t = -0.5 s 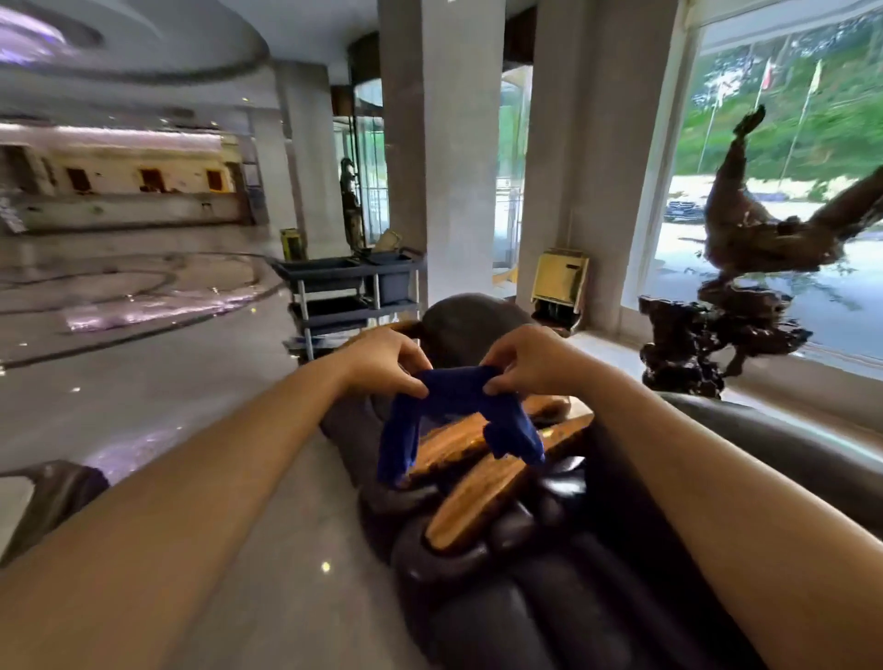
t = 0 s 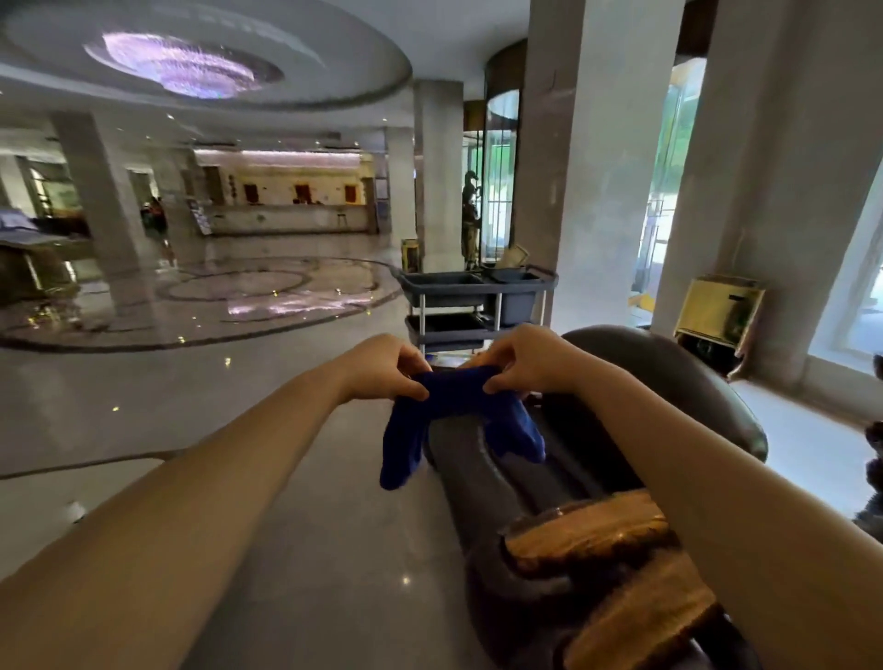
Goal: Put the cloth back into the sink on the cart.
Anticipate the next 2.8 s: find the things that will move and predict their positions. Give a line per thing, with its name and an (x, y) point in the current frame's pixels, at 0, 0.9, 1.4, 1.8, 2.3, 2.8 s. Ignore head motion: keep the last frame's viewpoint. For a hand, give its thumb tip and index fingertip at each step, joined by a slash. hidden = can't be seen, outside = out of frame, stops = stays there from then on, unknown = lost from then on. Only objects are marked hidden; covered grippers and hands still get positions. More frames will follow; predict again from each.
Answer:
dark blue cloth: (457, 397) (377, 277) (384, 259) (388, 245) (402, 241) (425, 252)
left hand: (426, 394)/(436, 381) (364, 273)/(369, 269) (374, 257)/(378, 254) (378, 244)/(382, 242) (396, 239)/(399, 237) (420, 250)/(423, 249)
right hand: (484, 388)/(479, 376) (389, 273)/(388, 269) (393, 257)/(392, 254) (393, 244)/(393, 242) (407, 239)/(409, 238) (429, 251)/(429, 250)

